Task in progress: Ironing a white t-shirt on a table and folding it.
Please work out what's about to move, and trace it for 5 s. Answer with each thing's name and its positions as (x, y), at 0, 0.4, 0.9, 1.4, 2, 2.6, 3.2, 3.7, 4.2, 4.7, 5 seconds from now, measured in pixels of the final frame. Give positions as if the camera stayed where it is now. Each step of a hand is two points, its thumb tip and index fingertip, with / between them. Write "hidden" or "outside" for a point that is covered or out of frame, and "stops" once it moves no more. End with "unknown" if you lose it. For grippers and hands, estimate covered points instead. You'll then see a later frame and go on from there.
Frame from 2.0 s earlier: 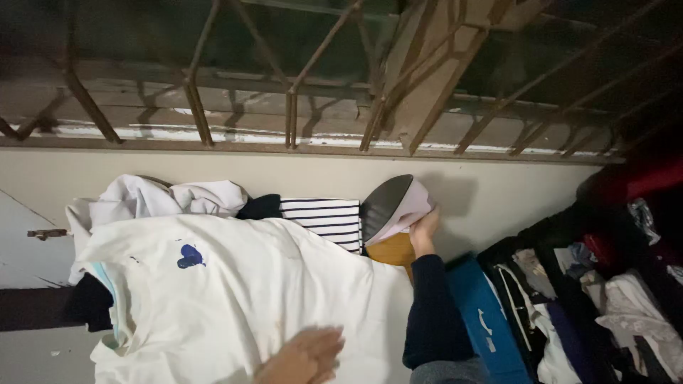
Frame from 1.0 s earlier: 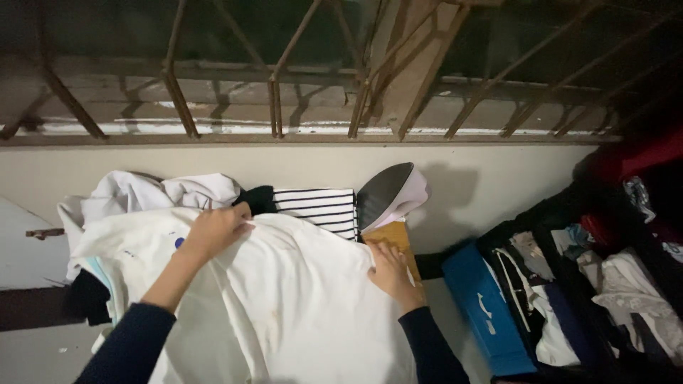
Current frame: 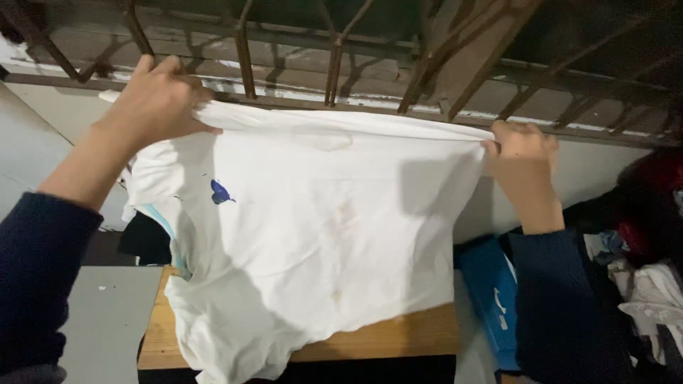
white t-shirt with blue print: (309, 224) (300, 262) (299, 275) (298, 282) (298, 291) (291, 293) stops
lilac clothes iron: (427, 177) (427, 177) (427, 177) (427, 177) (427, 177) (427, 177) (428, 180) (499, 211) (342, 291) (361, 293) (305, 307)
left hand: (209, 133)/(204, 105) (186, 238)/(197, 235) (241, 367)/(243, 315) (244, 282)/(218, 254) (232, 278)/(210, 251) (228, 276)/(205, 251) (229, 276)/(203, 249) (229, 280)/(204, 252) (223, 286)/(206, 256) stops
right hand: (483, 145)/(495, 140) (489, 218)/(492, 208) (437, 293)/(432, 274) (395, 250)/(413, 232) (397, 267)/(414, 249) (438, 185)/(471, 169) (443, 188)/(444, 179) (526, 194)/(535, 185) (331, 299)/(342, 259) (340, 295)/(355, 270) (282, 318)/(298, 287)

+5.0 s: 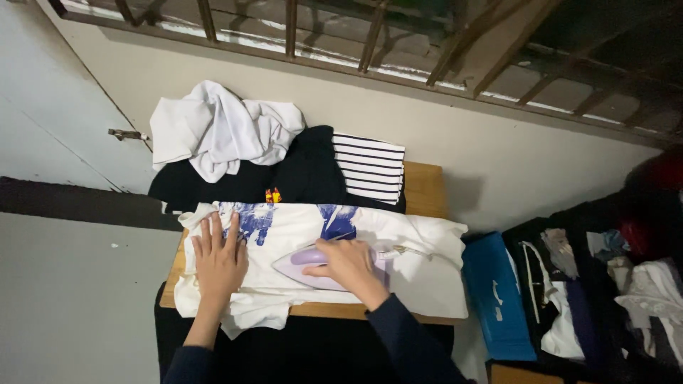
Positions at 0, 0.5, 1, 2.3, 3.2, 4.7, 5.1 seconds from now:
lilac clothes iron: (326, 267) (305, 264) (302, 265) (336, 258) (381, 280) (425, 265) (412, 261)
left hand: (243, 243)/(235, 214) (228, 252)/(237, 216) (233, 255)/(235, 215) (228, 251)/(233, 214) (255, 244)/(231, 216) stops
right hand: (303, 275)/(319, 250) (280, 271)/(300, 247) (277, 277)/(296, 249) (311, 262)/(334, 243) (360, 274)/(378, 263) (406, 249)/(436, 246) (391, 250)/(414, 240)

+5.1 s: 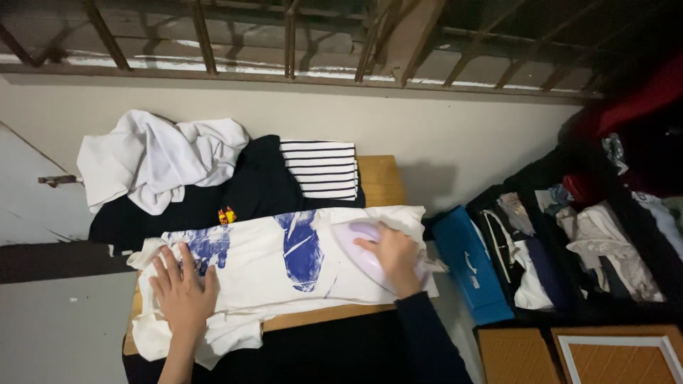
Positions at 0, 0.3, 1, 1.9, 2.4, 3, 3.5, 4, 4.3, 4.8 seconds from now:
lilac clothes iron: (374, 253) (379, 248) (393, 251) (402, 241) (403, 239) (361, 279) (330, 259) (318, 247) (271, 247) (256, 247)
left hand: (212, 269)/(181, 244) (213, 267)/(192, 242) (221, 264)/(202, 238) (221, 267)/(201, 241) (218, 267)/(200, 241) (210, 264)/(184, 241) (205, 259)/(186, 237) (204, 262)/(188, 238) (199, 264)/(187, 240) (196, 263)/(183, 240)
right hand: (352, 247)/(374, 232) (362, 234)/(389, 228) (374, 245)/(398, 237) (392, 221)/(416, 225) (393, 222)/(416, 225) (346, 281)/(357, 254) (309, 262)/(322, 241) (300, 252)/(320, 233) (249, 254)/(269, 231) (230, 248)/(251, 222)

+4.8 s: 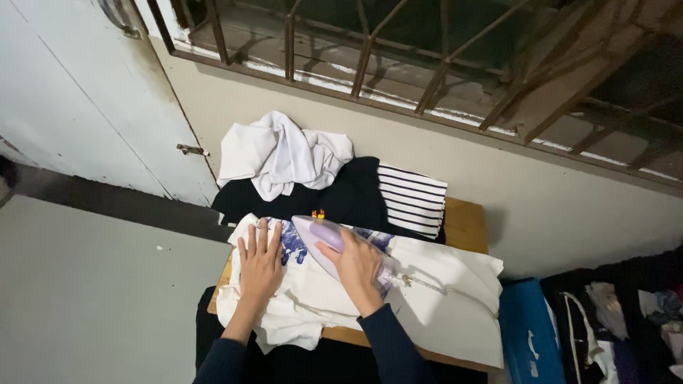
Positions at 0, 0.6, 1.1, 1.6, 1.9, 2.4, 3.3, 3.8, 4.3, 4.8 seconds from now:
lilac clothes iron: (339, 252) (332, 287) (331, 289) (341, 298) (357, 305) (395, 320) (428, 300) (455, 303) (479, 304) (488, 300)
right hand: (318, 245)/(342, 228) (308, 282)/(326, 266) (307, 285)/(327, 270) (317, 295)/(332, 276) (337, 301)/(354, 286) (375, 310)/(389, 296) (411, 281)/(436, 281) (444, 287)/(469, 291) (468, 285)/(493, 296) (484, 278)/(504, 293)

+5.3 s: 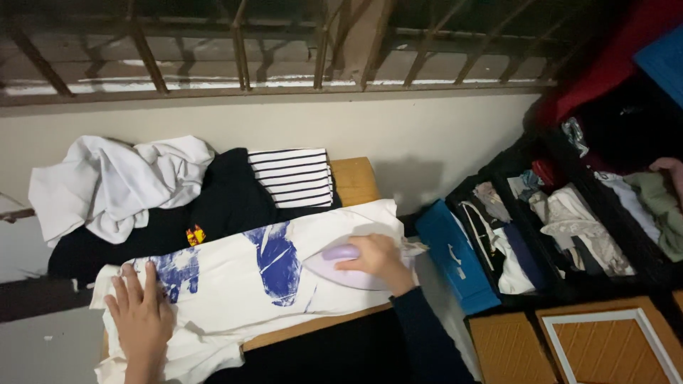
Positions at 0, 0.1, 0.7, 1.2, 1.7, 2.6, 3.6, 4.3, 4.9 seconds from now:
lilac clothes iron: (352, 265) (339, 271) (289, 273) (284, 272) (301, 254) (366, 227) (360, 232) (360, 232) (313, 265)
left hand: (164, 297)/(149, 265) (163, 295)/(149, 265) (162, 298)/(148, 263) (159, 298)/(147, 266) (162, 299)/(150, 266) (160, 297)/(147, 268) (152, 270)/(151, 260) (143, 256)/(130, 240) (172, 277)/(154, 253)
right hand: (336, 267)/(351, 250) (326, 275)/(339, 255) (270, 285)/(287, 261) (263, 281)/(278, 258) (283, 265)/(294, 240) (347, 220)/(368, 205) (363, 204)/(365, 202) (357, 200)/(363, 192) (306, 270)/(316, 245)

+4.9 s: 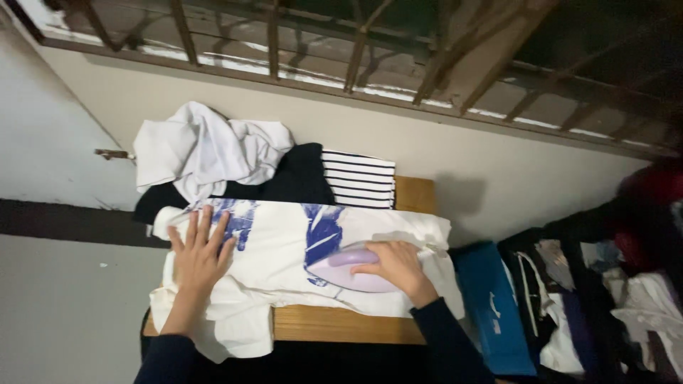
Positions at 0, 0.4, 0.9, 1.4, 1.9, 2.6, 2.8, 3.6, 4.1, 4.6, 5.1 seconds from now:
lilac clothes iron: (357, 269) (324, 276) (307, 281) (362, 280) (406, 273) (434, 261) (444, 255) (438, 256) (434, 253) (374, 249) (387, 252)
right hand: (354, 271)/(368, 250) (308, 284)/(325, 259) (287, 284)/(303, 263) (345, 278)/(366, 262) (397, 262)/(419, 262) (426, 242)/(449, 251) (440, 230)/(462, 244) (431, 239)/(453, 250) (424, 234)/(447, 247) (368, 233)/(392, 238) (379, 234)/(402, 236)

